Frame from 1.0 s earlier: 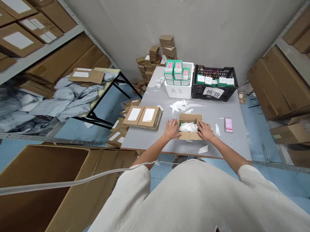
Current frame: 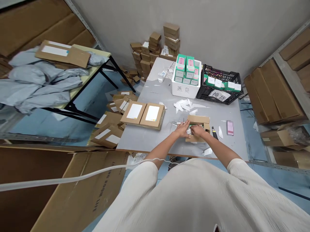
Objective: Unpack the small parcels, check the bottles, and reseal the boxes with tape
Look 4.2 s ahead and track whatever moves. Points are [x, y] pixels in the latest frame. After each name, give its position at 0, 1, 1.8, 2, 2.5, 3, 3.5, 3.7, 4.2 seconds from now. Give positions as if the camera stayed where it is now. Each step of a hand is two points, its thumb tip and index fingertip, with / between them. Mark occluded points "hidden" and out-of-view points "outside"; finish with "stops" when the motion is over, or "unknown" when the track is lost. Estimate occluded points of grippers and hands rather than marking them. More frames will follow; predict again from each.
open cardboard parcel with paper padding: [198, 128] [198, 129] [197, 132] [197, 132] [197, 130] [198, 130] [196, 129] [195, 126] [185, 114]
green and white bottle box: [193, 130] [191, 131] [203, 124] [212, 121] [222, 121] [217, 127] [214, 127] stops
left hand: [190, 138]/[191, 121] [191, 139]/[190, 120] [190, 139]/[190, 121] [190, 139]/[190, 121] [191, 139]/[191, 121] [192, 139]/[191, 122] [190, 138]/[191, 121] [188, 135]/[190, 120] [179, 124]/[182, 118]
right hand: [191, 130]/[190, 130] [191, 134]/[188, 126] [204, 129]/[205, 119] [211, 124]/[214, 116] [221, 122]/[227, 118] [217, 129]/[222, 124] [207, 136]/[205, 135] [206, 132]/[204, 132] [196, 119]/[194, 120]

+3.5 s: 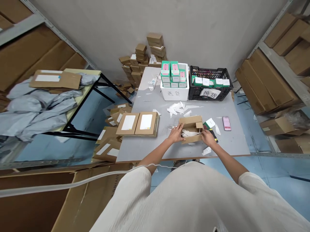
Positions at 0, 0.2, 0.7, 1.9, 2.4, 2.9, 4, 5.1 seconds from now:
open cardboard parcel with paper padding: [191, 130] [189, 127] [178, 117] [172, 109] stops
green and white bottle box: [209, 125] [209, 125] [209, 125] [209, 125] [208, 125] [204, 126] [199, 129] [201, 130]
left hand: [185, 140]/[184, 123] [182, 138]/[182, 122] [172, 128]/[174, 121] [174, 122]/[176, 116] [203, 128]/[204, 121] [206, 131]/[202, 121] [198, 134]/[198, 120] [198, 134]/[202, 127]
right hand: [202, 136]/[201, 134] [200, 132]/[199, 132] [188, 120]/[187, 121] [189, 115]/[187, 112] [212, 122]/[211, 118] [207, 127]/[207, 122] [203, 132]/[200, 126] [207, 127]/[203, 123]

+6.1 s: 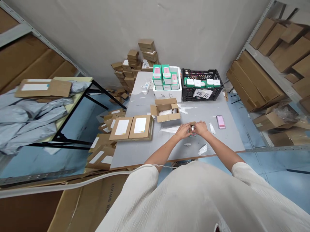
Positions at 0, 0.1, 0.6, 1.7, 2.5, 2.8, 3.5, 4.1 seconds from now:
pink bottle: [193, 128] [193, 128] [193, 128] [197, 120] [190, 119] [190, 119] stops
left hand: [191, 134]/[190, 132] [192, 134]/[190, 133] [191, 134]/[192, 124] [189, 135]/[189, 124] [192, 125]/[188, 119] [190, 123]/[187, 117] [189, 122]/[186, 115] [187, 119]/[185, 114]
right hand: [193, 131]/[193, 127] [193, 131]/[193, 127] [194, 131]/[195, 126] [200, 116]/[204, 111] [194, 116]/[193, 113] [193, 120]/[192, 116] stops

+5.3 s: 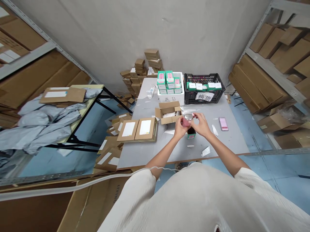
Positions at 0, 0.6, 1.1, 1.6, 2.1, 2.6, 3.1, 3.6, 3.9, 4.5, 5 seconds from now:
pink bottle: [187, 120] [194, 122] [193, 124] [192, 128] [192, 130] [192, 130] hidden hidden hidden hidden hidden
left hand: [190, 126]/[185, 118] [192, 132]/[189, 120] [188, 134]/[188, 127] [188, 134]/[188, 129] [188, 134]/[188, 128] [186, 128]/[185, 127] [188, 129]/[188, 127] [190, 134]/[190, 129] stops
right hand: [191, 120]/[192, 114] [193, 118]/[196, 112] [195, 121]/[197, 117] [191, 131]/[190, 124] [193, 134]/[191, 128] [198, 126]/[197, 124] [197, 129]/[195, 126] [196, 132]/[195, 129] [195, 132]/[194, 130] stops

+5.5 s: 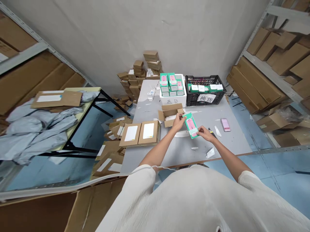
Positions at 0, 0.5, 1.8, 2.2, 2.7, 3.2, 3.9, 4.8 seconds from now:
open cardboard parcel with paper padding: [172, 115] [172, 115] [172, 115] [172, 115] [174, 116] [174, 116] [175, 113] [105, 140]
green and white bottle box: [191, 125] [189, 106] [178, 79] stops
left hand: [185, 117]/[184, 115] [187, 115]/[185, 111] [180, 97]/[176, 90] [174, 107]/[172, 101] [162, 121]/[158, 118] [169, 121]/[168, 118] [167, 120]/[166, 116] [89, 147]/[79, 142]
right hand: [196, 132]/[199, 131] [191, 114]/[195, 115] [180, 87]/[181, 86] [184, 100]/[184, 99] [185, 116]/[185, 115] unknown

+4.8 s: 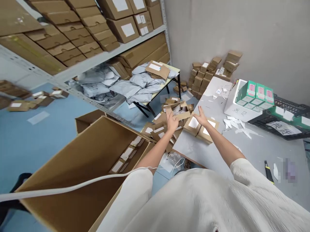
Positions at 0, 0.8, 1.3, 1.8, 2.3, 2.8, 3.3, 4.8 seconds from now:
sealed cardboard parcel with white label: [209, 130] [208, 129] [218, 134] [244, 147] [250, 153] [248, 152] [246, 150] [249, 156]
left hand: [178, 118]/[174, 111] [202, 131]/[203, 126] [214, 139]/[214, 134] [243, 154]/[243, 149] [250, 160]/[251, 156] [250, 164]/[250, 164] unknown
right hand: [192, 114]/[197, 105] [212, 131]/[213, 129] [223, 139]/[224, 136] [253, 155]/[252, 151] [262, 162]/[259, 157] [256, 152]/[255, 143] [264, 157]/[262, 151] [267, 167]/[268, 156]

